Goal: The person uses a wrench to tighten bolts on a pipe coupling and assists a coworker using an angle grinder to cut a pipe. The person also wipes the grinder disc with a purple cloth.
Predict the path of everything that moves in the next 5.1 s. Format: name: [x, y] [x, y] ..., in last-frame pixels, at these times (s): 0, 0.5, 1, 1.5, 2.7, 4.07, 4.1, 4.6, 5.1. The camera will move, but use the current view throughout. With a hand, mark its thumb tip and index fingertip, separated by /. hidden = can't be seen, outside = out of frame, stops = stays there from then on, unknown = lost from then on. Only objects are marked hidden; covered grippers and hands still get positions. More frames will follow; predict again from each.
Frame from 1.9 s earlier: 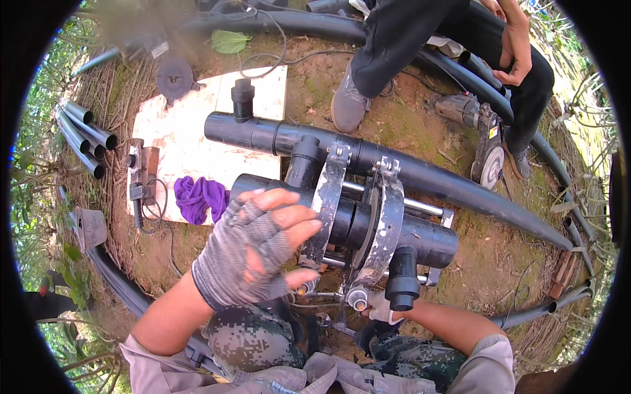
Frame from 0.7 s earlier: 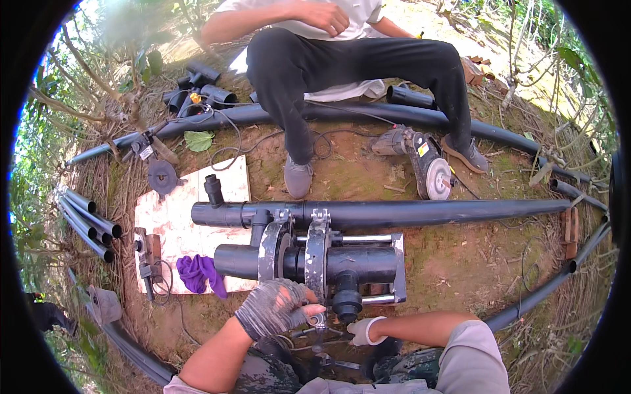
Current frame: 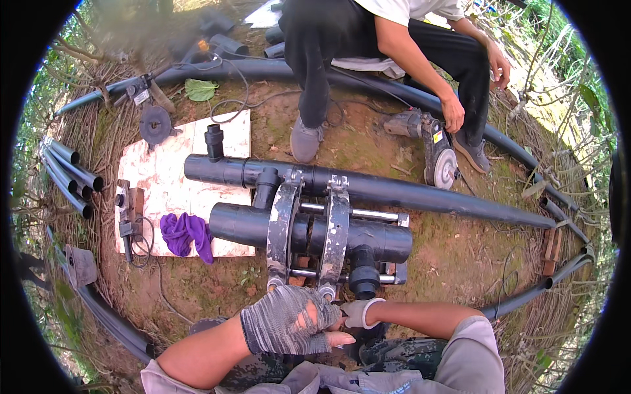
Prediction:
three-spoke metal crank handle: hidden hidden [317, 305] [324, 305] [337, 308] [356, 313] stops
left hand: [347, 343]/[321, 332] [347, 356]/[322, 339] [352, 366]/[319, 346] [343, 363]/[334, 335] [324, 362]/[318, 333] [330, 364]/[320, 334] [330, 364]/[320, 334] [329, 364]/[321, 331] [331, 362]/[322, 329]
right hand: [340, 325]/[348, 318] [337, 322]/[342, 309] [340, 320]/[345, 307] [335, 320]/[342, 308] [311, 320]/[310, 312] [355, 330]/[361, 318] stops

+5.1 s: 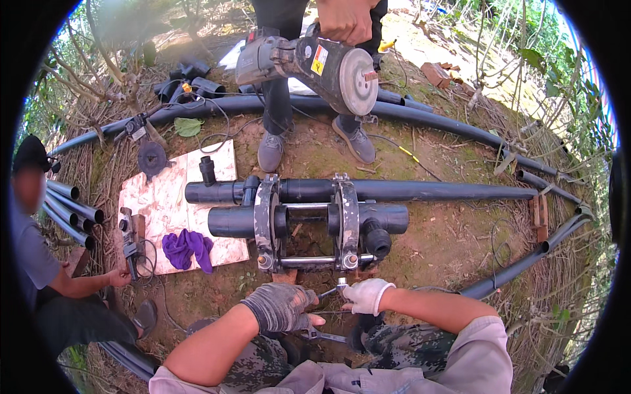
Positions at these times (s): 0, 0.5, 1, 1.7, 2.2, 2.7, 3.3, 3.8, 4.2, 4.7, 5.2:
gray electric pipe facing tool: [315, 67] [315, 67] [315, 67] [315, 67] [315, 67] [315, 67] [268, 189] [268, 209] [261, 208] [263, 190] [255, 192]
three-spoke metal crank handle: [341, 288] [341, 289] [335, 289] [336, 290] [337, 290] [335, 288] [333, 288] [334, 287] [340, 291] [334, 290] [328, 295]
left hand: [323, 325]/[312, 300] [325, 326]/[314, 300] [321, 325]/[312, 301] [250, 227]/[248, 223] [201, 193]/[209, 191] [183, 190]/[198, 193] [193, 185]/[200, 184] [198, 200]/[204, 200] [195, 196]/[203, 201] [194, 180]/[204, 193] [182, 182]/[195, 191]
right hand: [347, 307]/[354, 297] [338, 306]/[343, 297] [338, 307]/[343, 296] [339, 305]/[343, 295] [340, 304]/[347, 295] [339, 305]/[346, 295] [340, 304]/[348, 294] [340, 306]/[347, 297] [354, 305]/[358, 296] [357, 303]/[362, 295] [299, 308]/[302, 316]

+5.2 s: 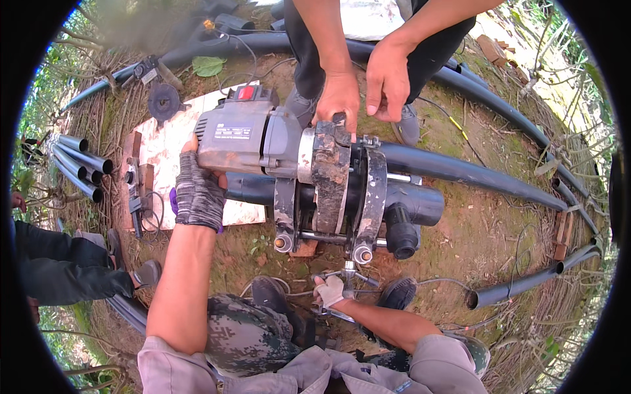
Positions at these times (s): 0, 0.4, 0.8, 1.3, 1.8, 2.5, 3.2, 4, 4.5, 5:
gray electric pipe facing tool: [284, 150] [284, 143] [286, 141] [276, 141] [273, 135] [269, 138] [251, 136] [235, 132] [251, 132] [268, 138]
left hand: [190, 132]/[207, 142] [200, 135]/[216, 142] [210, 137]/[224, 144] [207, 117]/[225, 126] [210, 124]/[221, 133] [221, 100]/[212, 96] [254, 84]/[238, 102] [241, 83]/[238, 90] [253, 77]/[244, 89] [260, 76]/[247, 91]
right hand: [314, 279]/[316, 287] [325, 284]/[326, 285] [365, 305]/[373, 294] [358, 271]/[366, 264] [357, 276]/[367, 268] [438, 168]/[430, 174] [435, 179]/[430, 183] [432, 179]/[429, 181] [434, 178]/[429, 179] [439, 174]/[431, 177]

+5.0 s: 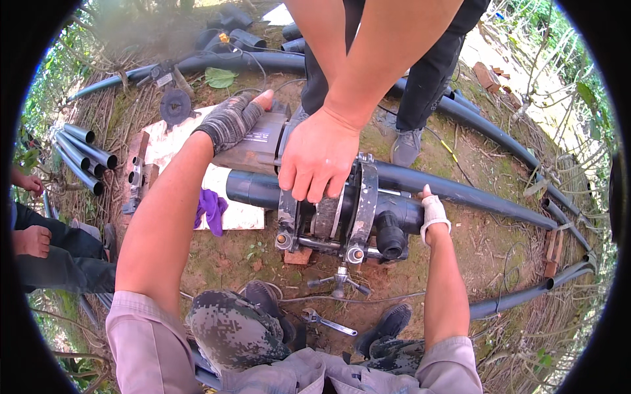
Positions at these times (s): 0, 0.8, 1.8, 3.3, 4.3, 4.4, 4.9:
gray electric pipe facing tool: [271, 150] [279, 154] [272, 157] [297, 151] [292, 152] stops
left hand: [270, 94]/[255, 107] [260, 93]/[252, 108] [255, 94]/[250, 108] [272, 93]/[261, 106] [265, 94]/[255, 109] stops
right hand: [424, 188]/[417, 192] [417, 192]/[411, 194] [432, 203]/[424, 203] [428, 196]/[421, 197] [425, 198]/[418, 200] [426, 197]/[418, 200] [431, 198]/[416, 201]

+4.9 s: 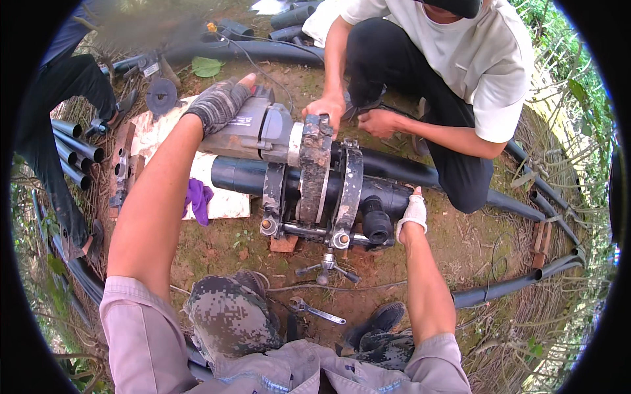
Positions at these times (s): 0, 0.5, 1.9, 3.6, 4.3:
three-spoke metal crank handle: [327, 267] [327, 267] [327, 266] [305, 271] [319, 263]
left hand: [251, 80]/[241, 88] [244, 80]/[236, 87] [261, 80]/[253, 80] [251, 82]/[241, 85] [261, 90]/[248, 80]
right hand: [417, 188]/[401, 191] [418, 194]/[406, 192] [341, 276]/[349, 269] [317, 282]/[318, 273] [335, 274]/[336, 270]

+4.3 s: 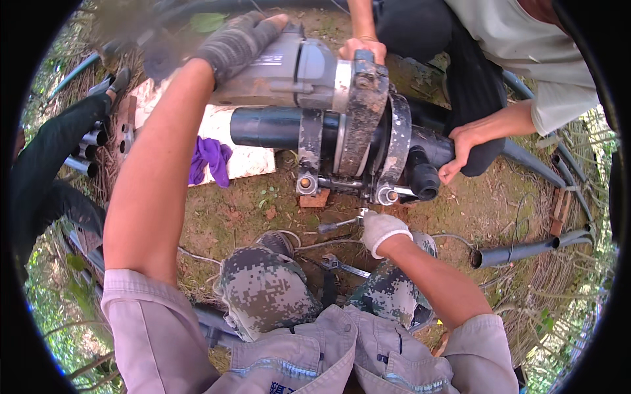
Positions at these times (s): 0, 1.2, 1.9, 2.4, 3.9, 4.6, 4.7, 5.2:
gray electric pipe facing tool: [314, 81] [302, 82] [302, 81] [311, 82] [311, 79] [303, 92] [298, 94] [304, 95]
three-spoke metal crank handle: [359, 221] [364, 219] [364, 220] [364, 221] [371, 224] [377, 225] stops
left hand: [285, 27]/[265, 20] [260, 25]/[259, 23] [239, 40]/[264, 21] [273, 20]/[262, 28] [272, 11]/[264, 22] [268, 67]/[244, 42] [267, 76]/[243, 50] [290, 153]/[286, 146]
right hand: [374, 231]/[373, 225] [374, 234]/[373, 227] [373, 233]/[375, 227] [373, 235]/[376, 227] [335, 214]/[340, 214] [352, 275]/[359, 263] [360, 275]/[367, 261] [337, 309]/[333, 282]

